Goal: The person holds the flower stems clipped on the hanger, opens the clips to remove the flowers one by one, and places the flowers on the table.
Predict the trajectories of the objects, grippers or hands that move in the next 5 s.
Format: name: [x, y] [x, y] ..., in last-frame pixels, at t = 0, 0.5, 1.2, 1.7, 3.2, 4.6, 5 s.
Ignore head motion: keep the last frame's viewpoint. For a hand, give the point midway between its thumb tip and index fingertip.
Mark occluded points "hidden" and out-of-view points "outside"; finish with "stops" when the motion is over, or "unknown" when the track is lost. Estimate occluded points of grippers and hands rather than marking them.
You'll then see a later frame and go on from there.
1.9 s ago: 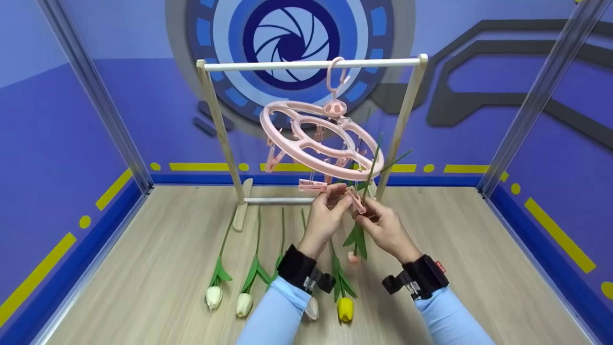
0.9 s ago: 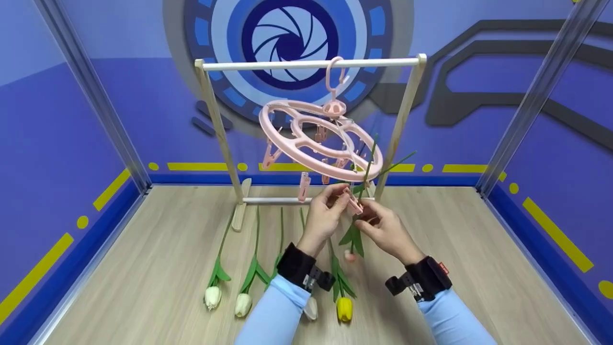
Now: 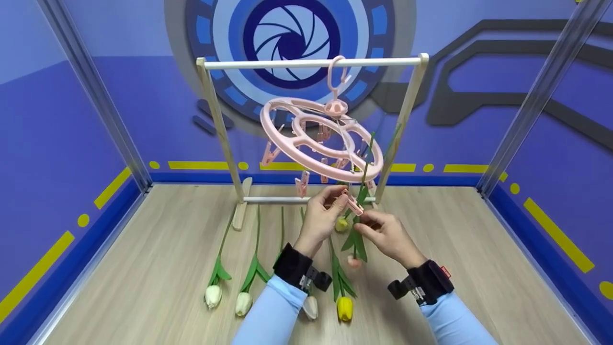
pink tulip: [357, 222] [359, 223] [359, 223] [360, 224] [362, 226] [386, 225] [387, 232]
left hand: [351, 195] [350, 197] [347, 198] [348, 198] [347, 194] [330, 209] [324, 215]
right hand: [358, 228] [359, 228] [360, 230] [360, 231] [363, 232] [385, 229] [387, 234]

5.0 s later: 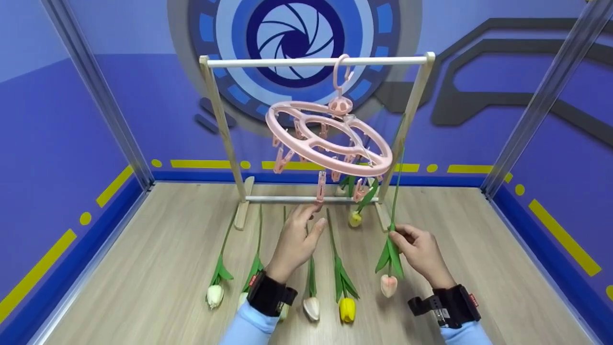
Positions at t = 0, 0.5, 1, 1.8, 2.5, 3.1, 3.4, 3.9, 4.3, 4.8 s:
pink tulip: [391, 233] [387, 241] [381, 251] [372, 259] [366, 263] stops
left hand: [327, 215] [320, 225] [315, 233] [318, 239] [324, 243] [327, 246] [333, 247] [339, 232] [351, 219] [362, 201]
right hand: [391, 235] [389, 244] [385, 251] [376, 261] [371, 268] [371, 269] [374, 269] [380, 256] [381, 238] [384, 225]

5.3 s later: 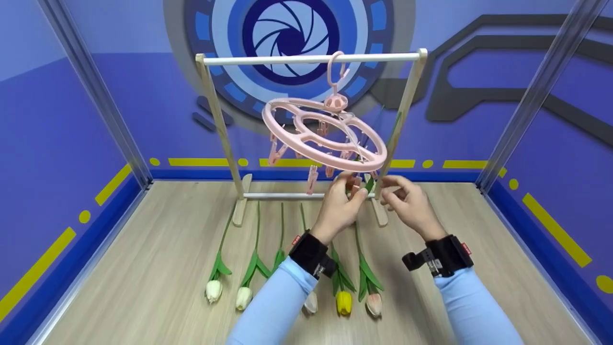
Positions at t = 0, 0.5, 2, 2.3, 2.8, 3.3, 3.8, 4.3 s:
yellow tulip: [371, 184] [373, 191] [369, 204] [367, 209] [362, 216] [358, 218] [356, 223] [353, 223]
left hand: [366, 186] [368, 188] [319, 195] [313, 197] [312, 205] [332, 207] [348, 205] [343, 207]
right hand: [384, 190] [386, 184] [366, 201] [364, 203] [361, 206] [356, 210] [355, 214] [352, 221]

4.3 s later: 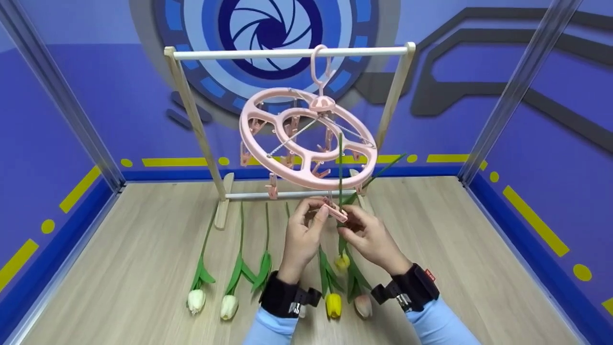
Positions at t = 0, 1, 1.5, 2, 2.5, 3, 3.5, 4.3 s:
right hand: [340, 222] [343, 235] [342, 238] stops

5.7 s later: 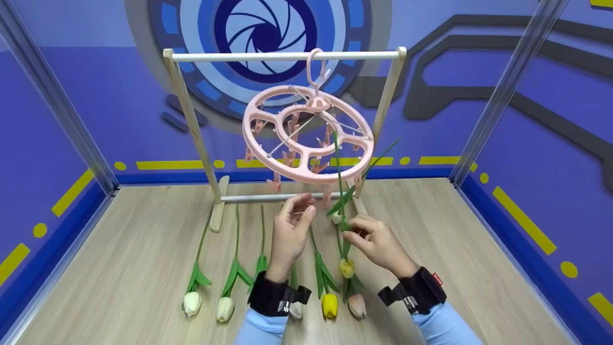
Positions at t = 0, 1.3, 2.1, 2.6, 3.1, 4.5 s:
yellow tulip: [344, 226] [380, 216] [388, 226] [382, 239] [376, 249] [370, 252]
left hand: [316, 205] [325, 211] [330, 215] [333, 219] stops
right hand: [347, 237] [377, 225] [385, 235] [381, 246] [376, 255] [373, 258]

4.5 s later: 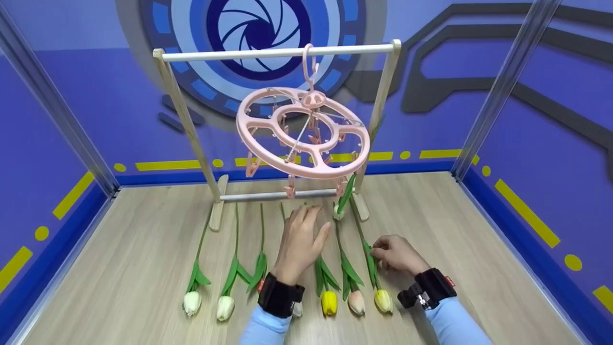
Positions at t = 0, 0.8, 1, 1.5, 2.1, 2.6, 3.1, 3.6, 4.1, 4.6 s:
yellow tulip: [367, 249] [372, 261] stops
cream white tulip: [351, 184] [351, 184] [351, 184] [351, 184] [351, 184] [352, 199] [356, 207] [360, 214] [354, 218] [347, 222]
left hand: [330, 218] [338, 203] [340, 193] [347, 187] [355, 191] [347, 193] [330, 196] [309, 197] [296, 202] [300, 214]
right hand: [373, 254] [374, 222] [374, 212] [370, 190] [366, 180] [358, 188] [357, 199] [360, 207] [355, 217] [349, 222]

